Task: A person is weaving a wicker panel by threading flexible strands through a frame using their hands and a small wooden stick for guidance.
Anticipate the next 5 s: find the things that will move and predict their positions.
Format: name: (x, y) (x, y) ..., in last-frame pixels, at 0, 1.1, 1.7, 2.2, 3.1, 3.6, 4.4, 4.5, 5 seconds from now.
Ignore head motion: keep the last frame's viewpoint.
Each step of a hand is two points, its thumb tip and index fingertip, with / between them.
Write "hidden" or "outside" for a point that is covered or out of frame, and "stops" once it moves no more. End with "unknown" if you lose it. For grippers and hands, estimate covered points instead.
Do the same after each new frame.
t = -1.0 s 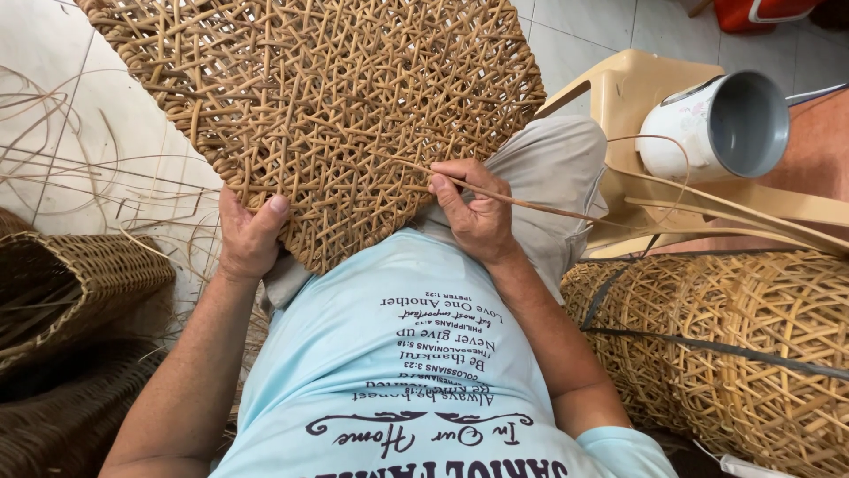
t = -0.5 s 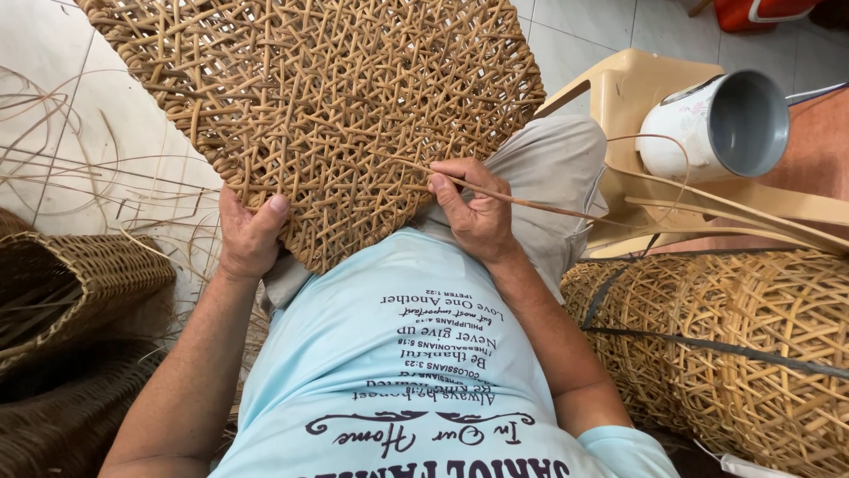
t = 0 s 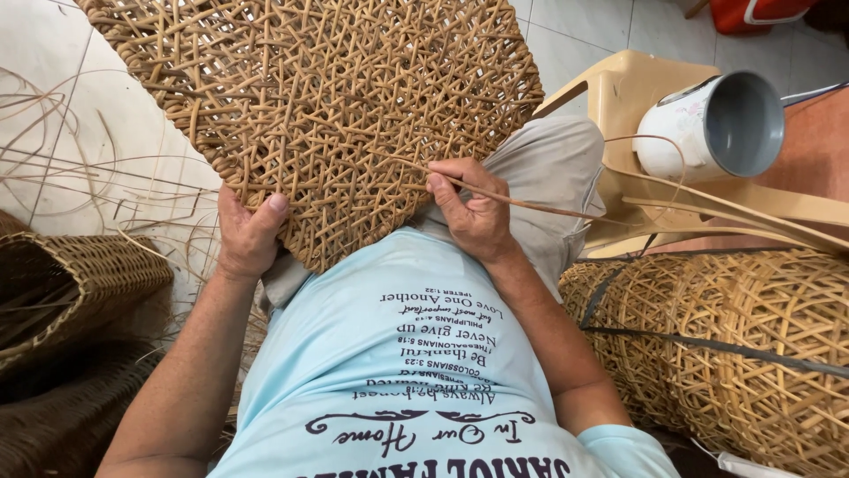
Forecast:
square woven wicker panel: (324, 86) (321, 78) (322, 77) (324, 78) (322, 68) (326, 65) stops
long thin rattan strand: (541, 207) (519, 250) (521, 262) (525, 258) (534, 251) (546, 235) (542, 220) stops
left hand: (275, 192)/(276, 152) (283, 196)/(286, 163) (279, 192)/(279, 159) (282, 200)/(283, 175) (289, 194)/(288, 163) (298, 203)/(291, 174) (299, 206)/(293, 171) (303, 206)/(298, 173) (288, 215)/(284, 189)
right hand: (427, 174)/(424, 166) (400, 212)/(390, 204) (409, 203)/(399, 191) (413, 196)/(405, 184) (414, 196)/(409, 180) (441, 179)/(437, 162) (449, 172)/(445, 157) (450, 172)/(446, 158) (443, 176)/(440, 161)

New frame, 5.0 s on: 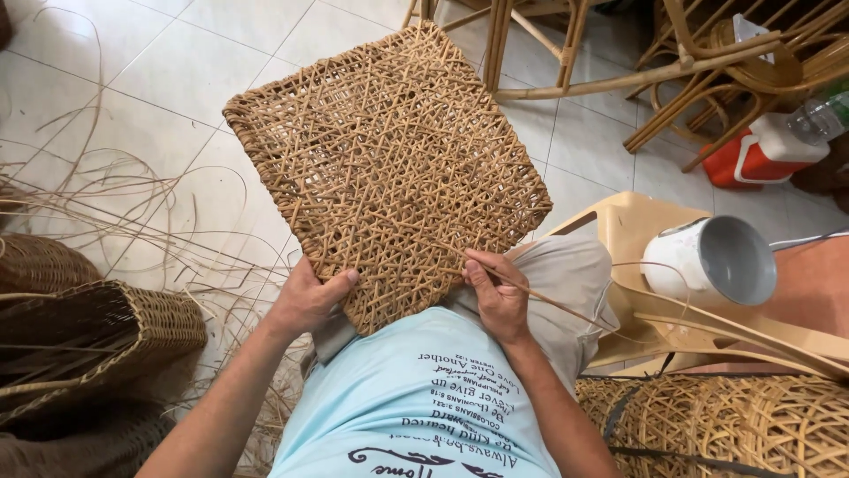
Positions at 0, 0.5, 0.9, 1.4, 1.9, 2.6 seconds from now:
long thin rattan strand: (547, 300) (544, 305) (537, 313) (520, 318) (547, 286) (549, 285)
left hand: (337, 281)/(336, 260) (350, 279)/(350, 264) (363, 274)/(354, 249) (361, 273)/(350, 244) (366, 273)/(362, 249) (368, 266)/(356, 269)
right hand: (468, 259)/(466, 247) (475, 258)/(474, 246) (479, 255)/(479, 246) (464, 273)/(462, 263) (476, 255)/(472, 247) (485, 256)/(481, 246)

